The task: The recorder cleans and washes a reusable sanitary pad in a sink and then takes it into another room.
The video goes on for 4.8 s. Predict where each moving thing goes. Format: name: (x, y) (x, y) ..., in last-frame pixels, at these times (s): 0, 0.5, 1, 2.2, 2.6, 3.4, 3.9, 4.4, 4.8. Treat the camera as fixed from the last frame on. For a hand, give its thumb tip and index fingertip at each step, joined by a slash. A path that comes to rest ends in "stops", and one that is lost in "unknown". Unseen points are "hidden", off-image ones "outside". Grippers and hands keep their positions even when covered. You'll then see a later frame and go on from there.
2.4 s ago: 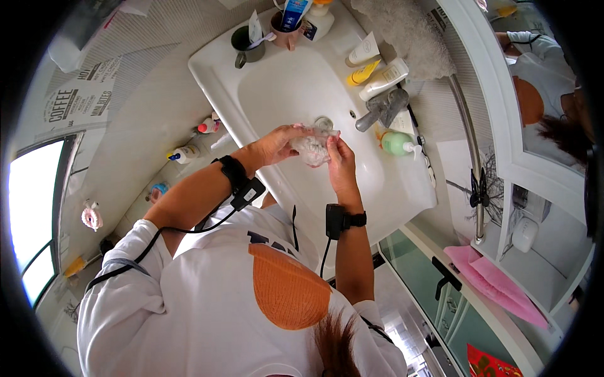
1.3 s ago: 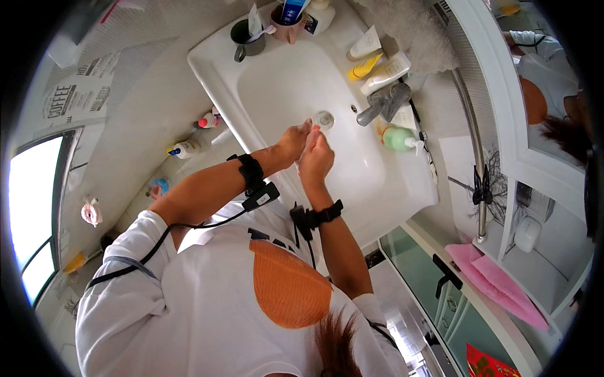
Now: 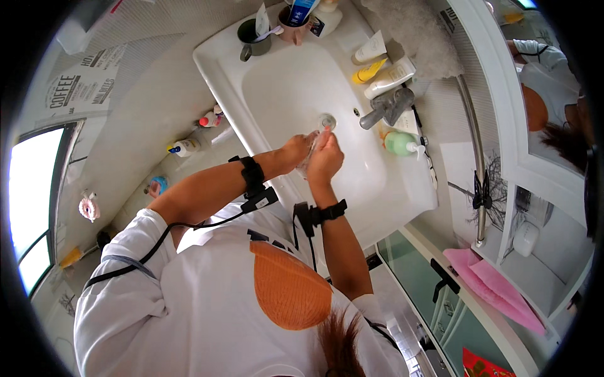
small pink and white reusable cloth pad: (311, 151) (317, 152) (318, 146) (309, 139) (315, 149) (313, 138) (316, 145) stops
left hand: (317, 128)/(320, 146) (324, 125)/(328, 140) (322, 137)/(324, 144) (318, 119)/(324, 133) (320, 123)/(323, 138) (321, 114)/(319, 130) (318, 120)/(323, 134) stops
right hand: (325, 127)/(320, 137) (342, 128)/(329, 131) (331, 126)/(323, 137) (315, 126)/(316, 129) (330, 120)/(328, 124) (317, 127)/(319, 134) (325, 125)/(318, 135) stops

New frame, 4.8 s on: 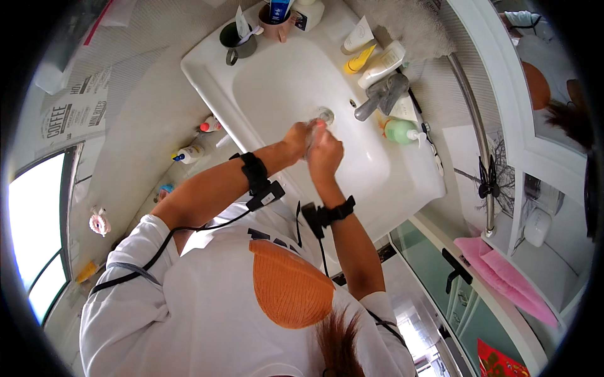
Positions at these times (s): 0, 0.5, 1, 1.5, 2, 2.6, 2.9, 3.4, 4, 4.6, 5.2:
left hand: (314, 118)/(320, 128) (316, 120)/(321, 131) (324, 117)/(329, 127) (317, 118)/(326, 121) (314, 121)/(323, 126) (312, 118)/(320, 133) (312, 120)/(318, 132) (313, 140)/(310, 142) (311, 116)/(314, 128) (308, 116)/(319, 125) (312, 113)/(319, 126)
right hand: (317, 121)/(315, 134) (328, 119)/(322, 128) (328, 118)/(323, 128) (345, 120)/(332, 127) (349, 121)/(341, 125) (312, 116)/(314, 127) (316, 117)/(314, 124) (324, 127)/(320, 131) (319, 117)/(314, 128) (317, 111)/(315, 125) (319, 115)/(316, 122)

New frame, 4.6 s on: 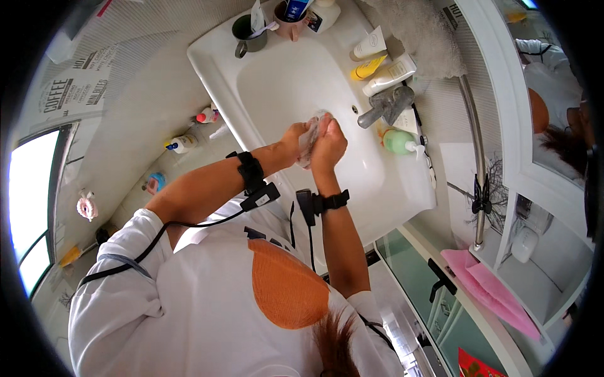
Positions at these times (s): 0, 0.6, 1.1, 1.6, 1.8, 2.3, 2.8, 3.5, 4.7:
small pink and white reusable cloth pad: (309, 143) (307, 142) (308, 140) (308, 135) (312, 138) (298, 133) (287, 110) (297, 125) (322, 124)
left hand: (308, 117)/(318, 127) (313, 115)/(318, 128) (317, 122)/(325, 124) (317, 122)/(327, 120) (319, 126)/(326, 127) (302, 120)/(313, 123) (294, 91)/(295, 103) (302, 110)/(307, 113) (327, 117)/(327, 113)
right hand: (318, 114)/(314, 126) (320, 117)/(316, 124) (323, 124)/(321, 121) (319, 120)/(327, 110) (324, 122)/(336, 114) (335, 136)/(324, 136) (342, 147)/(334, 147) (371, 139)/(372, 123) (351, 123)/(349, 123)

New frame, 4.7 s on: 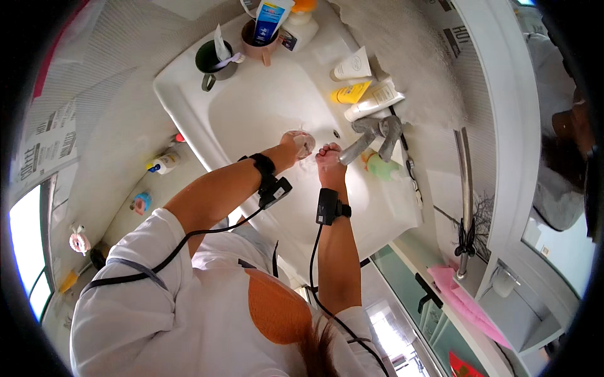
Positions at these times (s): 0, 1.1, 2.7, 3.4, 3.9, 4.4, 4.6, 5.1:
small pink and white reusable cloth pad: (303, 144) (322, 153) (314, 157) (321, 159) (324, 148) (323, 157) (320, 156) (314, 153)
left hand: (308, 137)/(308, 132) (323, 145)/(323, 145) (307, 144)/(306, 148) (321, 144)/(326, 145) (322, 151)/(328, 154) (323, 150)/(327, 143) (313, 138)/(317, 135) (313, 146)/(311, 143)
right hand: (333, 145)/(331, 144) (327, 184)/(326, 179) (320, 161)/(322, 143) (332, 151)/(323, 142) (327, 142)/(319, 136) (331, 141)/(321, 141) (316, 146)/(314, 135) (326, 157)/(326, 143)

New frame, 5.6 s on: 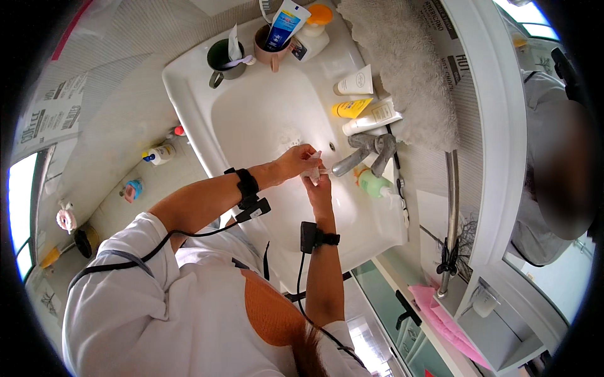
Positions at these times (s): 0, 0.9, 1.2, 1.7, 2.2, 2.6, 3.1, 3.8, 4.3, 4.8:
left hand: (316, 155)/(314, 154) (318, 149)/(324, 154) (324, 158)/(331, 164) (321, 156)/(322, 161) (318, 148)/(321, 162) (312, 159)/(309, 153) (310, 148)/(311, 161) (312, 151)/(315, 144) (313, 151)/(319, 157) (311, 149)/(319, 155)
right hand: (304, 171)/(312, 157) (324, 153)/(321, 145) (331, 156)/(322, 154) (330, 154)/(319, 156) (323, 152)/(313, 154) (327, 154)/(312, 149) (323, 166)/(324, 159) (320, 166)/(321, 158) (309, 161)/(312, 154) (318, 154)/(320, 145)

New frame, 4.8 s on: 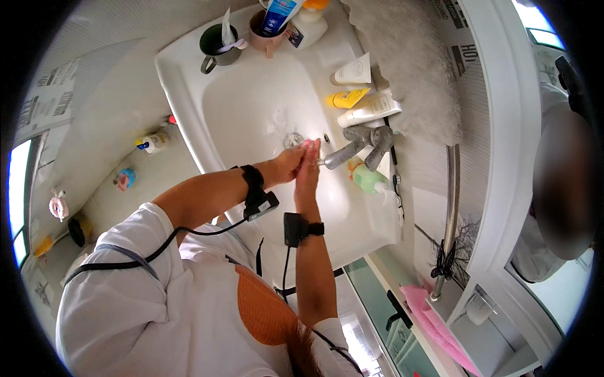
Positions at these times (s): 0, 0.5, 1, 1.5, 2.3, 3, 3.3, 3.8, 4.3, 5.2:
small pink and white reusable cloth pad: (307, 156) (309, 153) (304, 163) (307, 160) (308, 170) (299, 156) (307, 161) (320, 152) (314, 156) (292, 184)
gray metal faucet lever: (379, 148) (379, 148) (379, 148) (379, 148) (379, 148) (379, 148) (379, 148) (379, 148) (375, 144) (371, 138)
left hand: (306, 141)/(314, 147) (307, 137)/(309, 144) (303, 140)/(303, 147) (310, 139)/(309, 151) (316, 144)/(320, 159) (301, 139)/(303, 151) (309, 147)/(312, 146) (314, 139)/(321, 151) (322, 154)/(321, 152) (297, 162)/(296, 182)
right hand: (313, 146)/(315, 137) (310, 150)/(311, 142) (319, 156)/(308, 155) (316, 145)/(306, 150) (317, 154)/(310, 157) (296, 158)/(307, 150) (315, 158)/(314, 154) (312, 146)/(319, 145) (373, 165)/(359, 165) (304, 188)/(301, 180)

